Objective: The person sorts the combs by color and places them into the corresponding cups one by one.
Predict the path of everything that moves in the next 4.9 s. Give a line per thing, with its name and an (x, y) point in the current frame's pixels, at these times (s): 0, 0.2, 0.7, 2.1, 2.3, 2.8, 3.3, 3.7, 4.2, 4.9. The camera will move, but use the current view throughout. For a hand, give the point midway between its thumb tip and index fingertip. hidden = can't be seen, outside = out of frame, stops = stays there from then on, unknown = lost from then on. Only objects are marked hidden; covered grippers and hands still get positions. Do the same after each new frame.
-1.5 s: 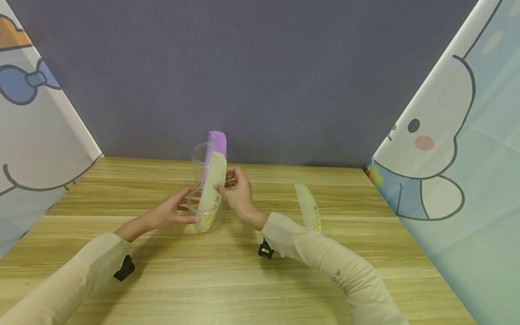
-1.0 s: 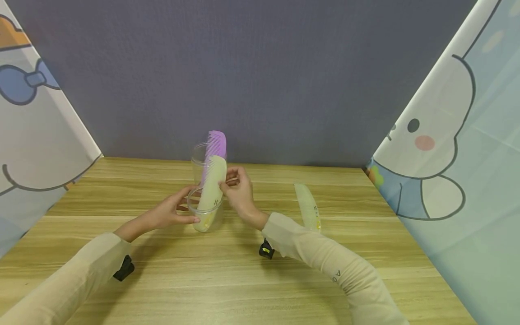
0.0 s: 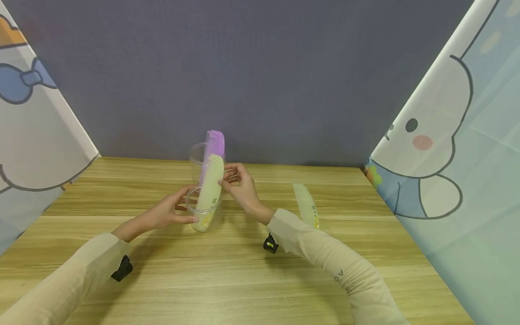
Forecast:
right hand: (218, 176) (221, 177) (242, 182) (303, 187) (303, 189) (301, 191) (300, 191) (300, 191) (301, 189) (301, 183)

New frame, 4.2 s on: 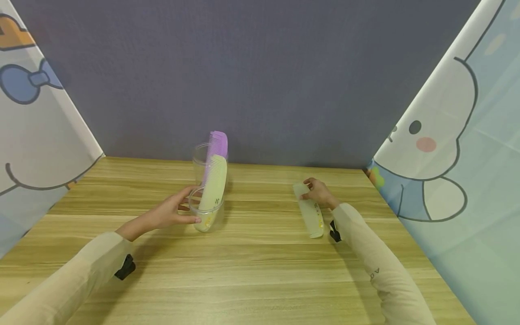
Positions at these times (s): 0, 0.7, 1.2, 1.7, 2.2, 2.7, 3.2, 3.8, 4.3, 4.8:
pale yellow comb: (310, 210) (308, 206) (306, 197) (300, 188) (290, 183) (276, 179) (260, 175) (241, 161) (222, 168) (217, 179)
right hand: (303, 191) (303, 184) (301, 175) (298, 166) (289, 161) (278, 157) (263, 153) (247, 139) (230, 146) (222, 158)

